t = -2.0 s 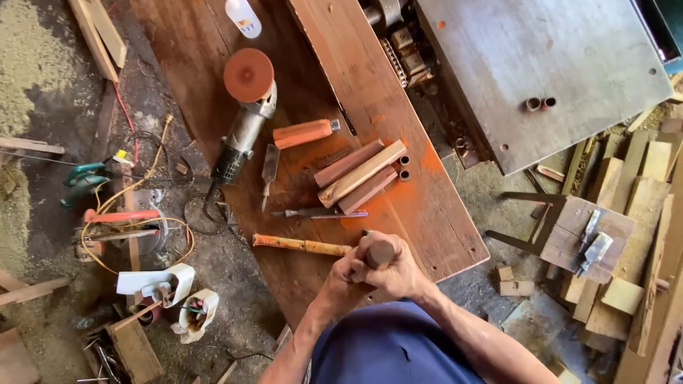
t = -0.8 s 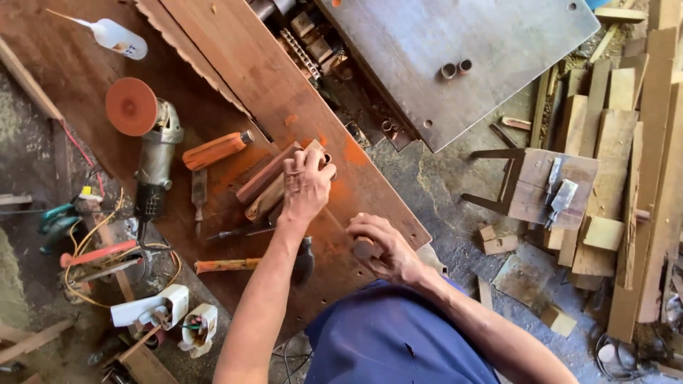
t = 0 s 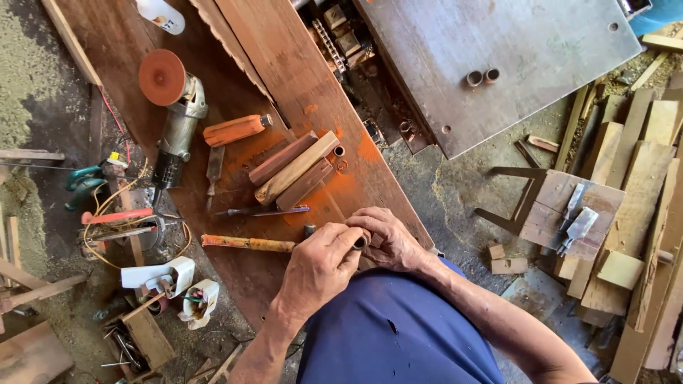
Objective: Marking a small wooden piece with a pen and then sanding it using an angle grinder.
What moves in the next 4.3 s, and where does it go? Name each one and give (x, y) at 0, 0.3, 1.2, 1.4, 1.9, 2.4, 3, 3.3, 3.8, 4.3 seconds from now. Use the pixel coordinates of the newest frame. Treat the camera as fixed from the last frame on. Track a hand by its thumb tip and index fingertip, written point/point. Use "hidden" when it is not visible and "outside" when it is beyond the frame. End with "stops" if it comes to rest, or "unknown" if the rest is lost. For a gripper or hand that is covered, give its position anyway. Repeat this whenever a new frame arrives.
dark brown wooden handle blank: (364, 244) (363, 238) (361, 218) (363, 219) (365, 226) (362, 228) (356, 221) stops
short metal ferrule ring: (360, 242) (316, 212) (322, 218) (324, 220) (338, 221) (339, 218) (338, 217) (334, 214) (333, 213) (337, 209)
blue and white ballpoint pen: (281, 212) (281, 212) (281, 212) (281, 212) (281, 212) (281, 212) (281, 212) (281, 212) (287, 212) (266, 244)
left hand: (354, 243)/(366, 231) (318, 221)/(316, 209) (328, 222)/(330, 216) (344, 222)/(349, 211) (354, 228)/(351, 214) (348, 230)/(342, 210) (298, 222)/(288, 206) (269, 222)/(267, 217) (279, 219)/(278, 217) (282, 243)/(285, 240)
right hand: (350, 248)/(344, 224) (354, 245)/(350, 223) (353, 221)/(346, 199) (349, 223)/(344, 201) (347, 241)/(349, 211) (347, 242)/(352, 214) (345, 239)/(349, 216) (348, 237)/(351, 214) (347, 236)/(352, 214) (354, 233)/(351, 212)

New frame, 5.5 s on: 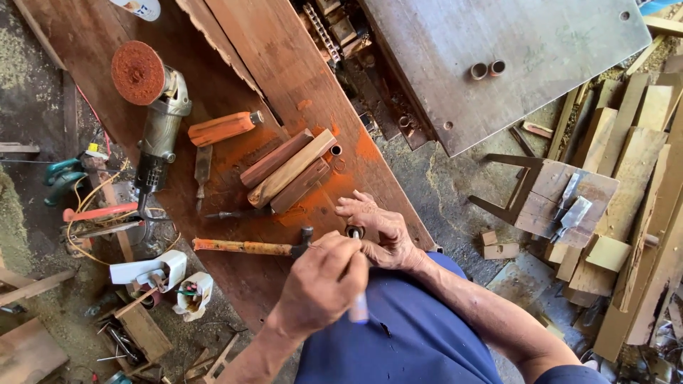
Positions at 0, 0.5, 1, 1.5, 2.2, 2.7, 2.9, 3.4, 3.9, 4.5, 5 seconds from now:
dark brown wooden handle blank: (355, 230) (366, 235) (353, 238) (319, 233) (325, 232) (324, 233) (311, 230) (329, 214) (319, 217) (300, 219) (300, 219)
short metal ferrule ring: (355, 231) (353, 234) (355, 236) (313, 230) (350, 241) (346, 210) (356, 202) (381, 180) (375, 188) (370, 186) (369, 187)
blue and white ballpoint pen: (357, 283) (357, 287) (258, 249) (293, 227) (319, 239) (334, 205) (341, 194) (353, 195) (339, 202) (321, 220) (339, 216)
left hand: (368, 260)/(365, 257) (359, 266)/(363, 259) (289, 240)/(301, 238) (313, 231)/(308, 228) (348, 250)/(341, 234) (340, 220)/(332, 202) (345, 202)/(340, 190) (364, 221)/(350, 204) (356, 223)/(340, 207) (335, 216)/(334, 213) (350, 213)/(350, 204)
right hand: (357, 247)/(349, 223) (356, 250)/(348, 226) (353, 251)/(351, 227) (346, 253)/(349, 220) (355, 236)/(359, 206) (347, 223)/(339, 186) (343, 198)/(341, 189) (372, 186)/(377, 173) (365, 195)/(368, 185) stops

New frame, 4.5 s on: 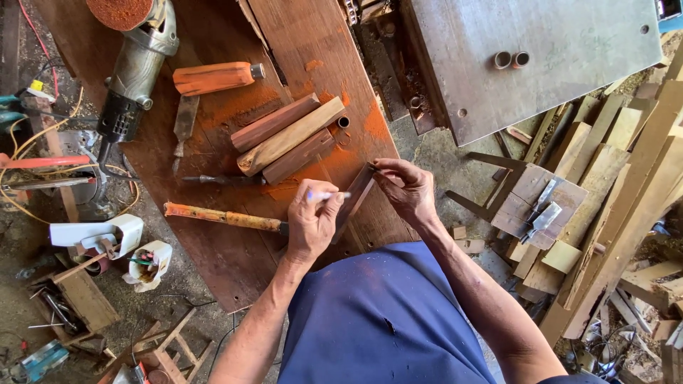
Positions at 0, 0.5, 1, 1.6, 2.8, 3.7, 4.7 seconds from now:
dark brown wooden handle blank: (353, 198) (353, 198) (353, 198) (353, 198) (353, 198) (372, 178) (371, 177)
short metal ferrule ring: (372, 166) (371, 168) (370, 168) (371, 168) (328, 160) stops
blue and white ballpoint pen: (327, 196) (348, 194) (355, 193) (343, 186) (302, 190) (418, 160) (417, 162)
left hand: (340, 193)/(338, 190) (358, 192)/(359, 182) (363, 191)/(367, 183) (352, 184)/(356, 177) (306, 189)/(310, 182) (358, 206)/(361, 177) (360, 204)/(356, 174)
right hand: (373, 172)/(375, 164) (372, 173)/(374, 165) (374, 175)/(375, 166) (373, 174)/(376, 166) (346, 180)/(325, 145) (394, 171)/(394, 164) (388, 172)/(391, 163)

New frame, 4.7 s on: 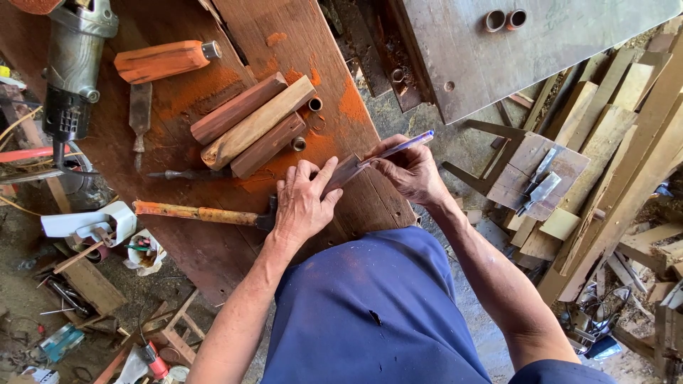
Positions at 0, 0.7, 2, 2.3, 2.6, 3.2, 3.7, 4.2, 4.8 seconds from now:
blue and white ballpoint pen: (396, 149) (392, 146) (398, 150) (396, 145) (399, 152) (401, 155) (407, 151) (411, 158) (409, 160)
left hand: (340, 194)/(334, 162) (340, 196)/(339, 163) (341, 189)/(344, 164) (341, 189)/(344, 164) (347, 191)/(348, 167) (345, 191)/(350, 174) (342, 180)/(346, 162) (352, 188)/(353, 166) (351, 189)/(353, 169)
right hand: (365, 161)/(368, 151) (361, 159)/(362, 151) (372, 163)/(373, 158) (369, 158)/(371, 154) (371, 160)/(373, 155) (373, 162)/(377, 158) (375, 156)/(381, 151) (380, 163)/(386, 159) (379, 166)/(383, 162)

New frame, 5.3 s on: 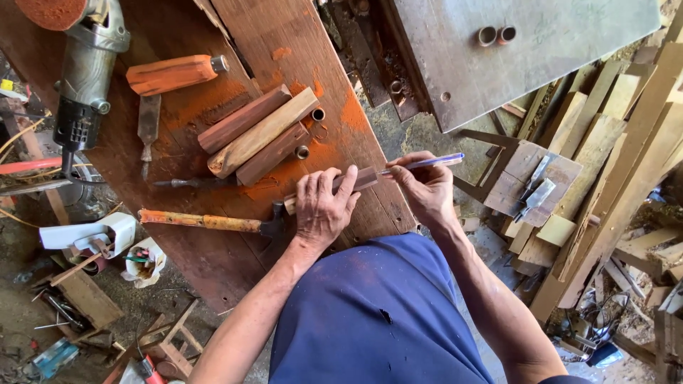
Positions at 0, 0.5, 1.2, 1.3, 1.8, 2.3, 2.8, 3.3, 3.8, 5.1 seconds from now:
dark brown wooden handle blank: (332, 190) (334, 192) (332, 188) (332, 192) (333, 193) (332, 192) (330, 184) (331, 189) (331, 187) (265, 193)
blue and white ballpoint pen: (423, 163) (412, 169) (433, 168) (423, 166) (412, 167) (412, 169) (433, 168) (416, 174) (414, 172) (339, 171)
angle grinder with sanding disc: (85, 73) (85, 73) (85, 73) (85, 73) (85, 73) (85, 73) (85, 73) (85, 73) (85, 73) (69, 61)
left hand: (360, 190)/(356, 167) (357, 194)/(360, 178) (354, 187)/(361, 176) (354, 192)/(362, 183) (353, 189)/(361, 184) (353, 190)/(362, 185) (357, 183)/(360, 166) (355, 187)/(363, 182) (358, 185)/(363, 180) (79, 106)/(72, 78)
right hand: (387, 167)/(393, 163) (384, 174)/(389, 169) (396, 173)/(400, 169) (389, 171)/(394, 166) (384, 172)/(387, 168) (384, 179)/(388, 173) (398, 175)/(403, 170) (385, 179)/(390, 175) (385, 179)/(389, 174) (361, 188)/(362, 180)

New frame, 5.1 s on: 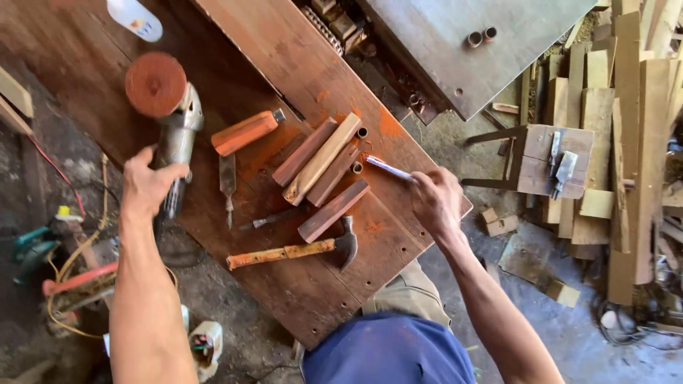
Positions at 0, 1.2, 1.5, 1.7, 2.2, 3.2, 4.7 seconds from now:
dark brown wooden handle blank: (334, 210) (334, 210) (341, 202) (345, 193) (419, 223) stops
angle grinder with sanding disc: (176, 139) (570, 268) (586, 301) (545, 331) (532, 333) (513, 287) (507, 281)
left hand: (185, 170)/(174, 154) (472, 289)/(447, 256) (352, 222)/(327, 196) (342, 210)/(335, 199) (403, 232)/(431, 223) (413, 235)/(430, 219) (414, 234)/(432, 218)
right hand: (414, 181)/(413, 175) (538, 271)/(542, 260) (550, 313)/(568, 306) (518, 344)/(527, 335) (493, 348)/(505, 341) (472, 296)/(484, 287) (471, 295)/(481, 287)

